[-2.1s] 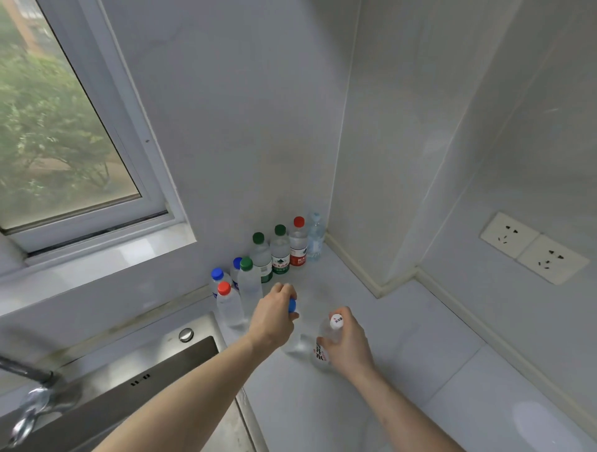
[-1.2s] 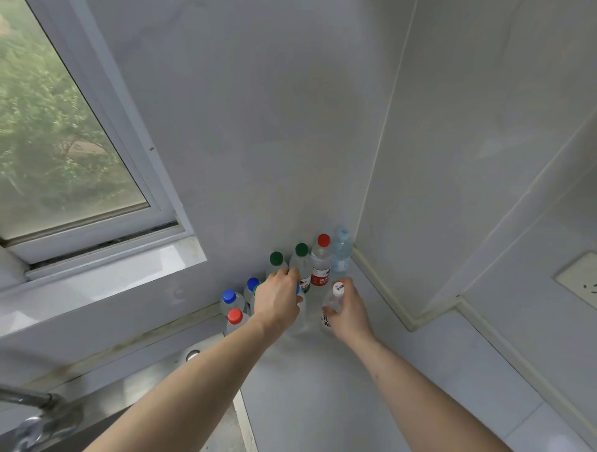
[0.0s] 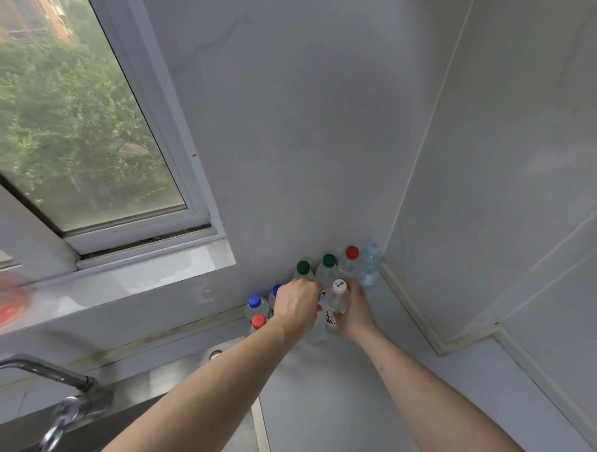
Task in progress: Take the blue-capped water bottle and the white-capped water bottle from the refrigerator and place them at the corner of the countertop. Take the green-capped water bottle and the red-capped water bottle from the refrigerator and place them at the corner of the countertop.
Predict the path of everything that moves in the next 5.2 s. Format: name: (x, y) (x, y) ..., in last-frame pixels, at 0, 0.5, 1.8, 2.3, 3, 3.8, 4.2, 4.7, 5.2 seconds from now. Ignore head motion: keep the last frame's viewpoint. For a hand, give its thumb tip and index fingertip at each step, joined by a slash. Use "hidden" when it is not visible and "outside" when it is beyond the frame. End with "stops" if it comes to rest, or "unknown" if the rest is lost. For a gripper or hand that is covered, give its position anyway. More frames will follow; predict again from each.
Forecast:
left hand: (311, 300)/(316, 293) (311, 323)/(318, 294) outside unknown
right hand: (334, 311)/(338, 287) (348, 340)/(350, 299) unknown

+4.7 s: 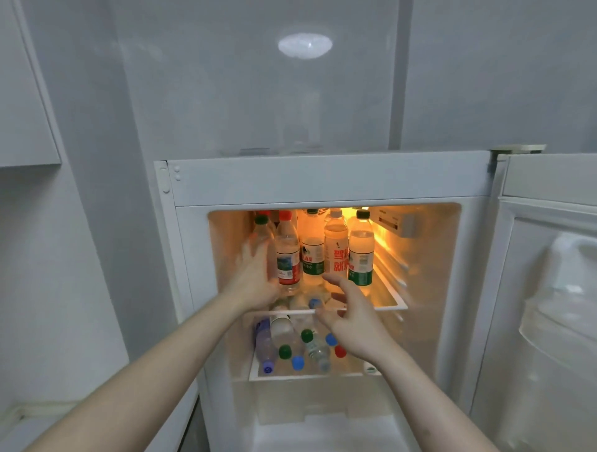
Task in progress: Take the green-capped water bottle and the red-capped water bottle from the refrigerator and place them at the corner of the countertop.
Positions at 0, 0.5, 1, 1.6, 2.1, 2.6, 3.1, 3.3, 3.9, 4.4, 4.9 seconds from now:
unlabeled clear bottle with green cap: (263, 242) (267, 268) (268, 268) (269, 270) (267, 264) (269, 283) (170, 448) outside hidden hidden hidden
red-capped bottle with red and blue label: (287, 253) (287, 253) (289, 253) (298, 260) (300, 261) (312, 273) (274, 390) outside hidden hidden hidden
left hand: (282, 280)/(269, 234) (260, 250)/(265, 215) (264, 249)/(262, 219) (281, 250)/(267, 216) (282, 258)/(257, 228) (280, 288)/(263, 256) outside/(146, 419) outside unknown
right hand: (316, 305)/(323, 269) (295, 263)/(306, 238) (276, 270)/(291, 253) (286, 290)/(301, 266) (288, 288)/(305, 267) (293, 297)/(316, 267) outside/(259, 401) outside unknown

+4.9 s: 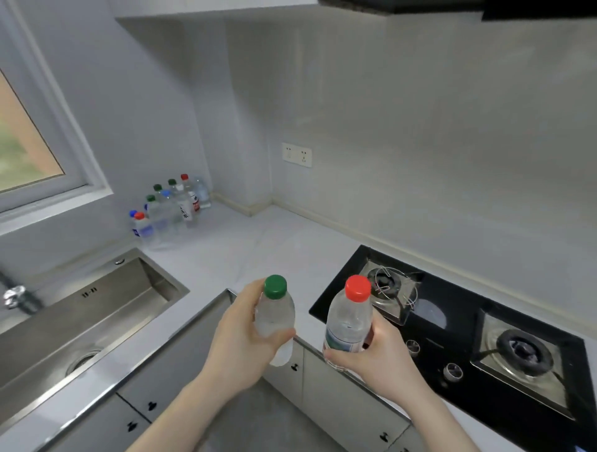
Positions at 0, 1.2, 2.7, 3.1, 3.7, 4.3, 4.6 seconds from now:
unlabeled clear bottle with green cap: (275, 319) (202, 235) (203, 236) (204, 222) hidden hidden hidden
red-capped bottle with red and blue label: (348, 322) (249, 214) (226, 227) (225, 215) (222, 201) (211, 190) (206, 188)
left hand: (289, 329)/(276, 285) (214, 225)/(201, 204) (199, 226)/(195, 215) (201, 212)/(198, 201) (194, 192)/(199, 185) (188, 184)/(193, 180) (186, 181)/(190, 181)
right hand: (329, 358)/(338, 322) (242, 228)/(245, 211) (220, 231)/(225, 221) (222, 215)/(224, 208) (220, 203)/(223, 194) (209, 191)/(210, 184) (200, 188)/(205, 183)

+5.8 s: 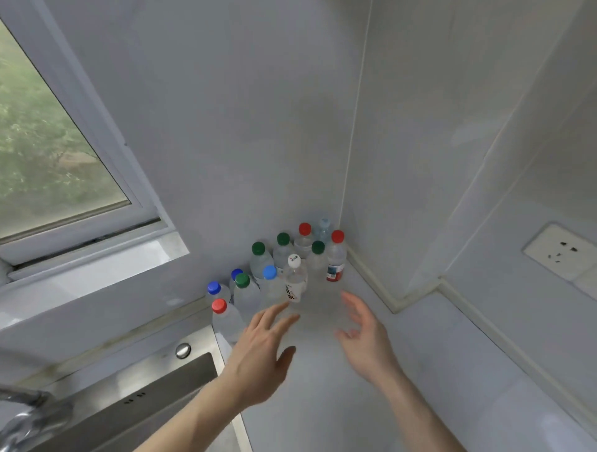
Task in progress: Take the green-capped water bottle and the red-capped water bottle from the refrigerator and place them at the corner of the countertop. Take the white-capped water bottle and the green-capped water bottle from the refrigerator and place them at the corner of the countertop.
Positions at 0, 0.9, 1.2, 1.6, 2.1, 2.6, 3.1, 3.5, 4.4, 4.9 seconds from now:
left hand: (297, 340)/(302, 305) outside unknown
right hand: (340, 329)/(341, 291) outside unknown

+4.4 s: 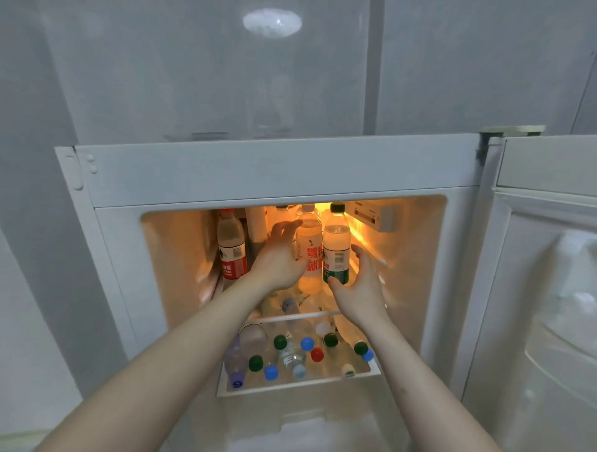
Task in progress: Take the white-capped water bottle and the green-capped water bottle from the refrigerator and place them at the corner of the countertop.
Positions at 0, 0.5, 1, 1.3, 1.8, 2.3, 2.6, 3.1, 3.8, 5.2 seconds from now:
white-capped bottle of yellowish drink: (311, 248) (311, 250) (311, 248) (307, 250) (280, 278) outside outside hidden hidden hidden
green-capped bottle with green and white label: (337, 249) (336, 246) (337, 245) (335, 250) (326, 276) (253, 399) outside outside hidden hidden
left hand: (308, 257)/(301, 220) (320, 233)/(303, 205) (322, 235)/(302, 214) (320, 240)/(301, 220) (299, 277)/(285, 256) outside/(150, 399) outside unknown
right hand: (330, 276)/(348, 242) (322, 246)/(331, 236) (326, 256)/(345, 241) (322, 264)/(345, 244) (308, 294)/(326, 267) (224, 440)/(243, 375) outside unknown

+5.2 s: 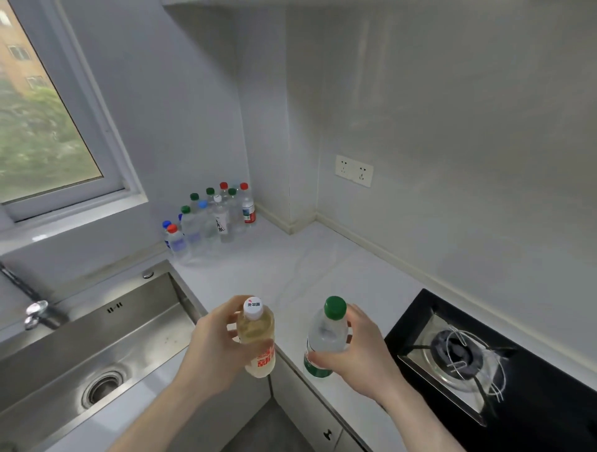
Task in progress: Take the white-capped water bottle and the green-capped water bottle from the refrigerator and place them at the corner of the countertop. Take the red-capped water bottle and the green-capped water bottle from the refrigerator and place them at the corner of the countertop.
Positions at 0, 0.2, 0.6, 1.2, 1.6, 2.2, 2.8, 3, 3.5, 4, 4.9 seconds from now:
white-capped bottle of yellowish drink: (257, 337) (256, 301) (240, 273) (211, 250) (195, 244) (184, 235) (182, 233) (181, 233) (179, 231) (173, 215) hidden
green-capped bottle with green and white label: (326, 337) (322, 296) (300, 263) (262, 241) (238, 236) (216, 228) (199, 226) (195, 225) (194, 224) (194, 224) hidden
left hand: (266, 345)/(264, 310) (264, 313)/(260, 280) (247, 285)/(240, 258) (217, 259)/(210, 244) (200, 251)/(193, 238) (189, 240)/(181, 228) (188, 238)/(179, 227) (188, 237)/(179, 224) (188, 238)/(177, 222) (192, 230)/(192, 216) (325, 352)/(345, 337)
right hand: (311, 356)/(324, 325) (309, 318)/(317, 290) (293, 286)/(298, 266) (260, 259)/(265, 248) (239, 253)/(243, 241) (217, 244)/(219, 233) (197, 239)/(204, 224) (194, 239)/(200, 225) (202, 242)/(209, 221) (228, 242)/(230, 221) (367, 404)/(398, 362)

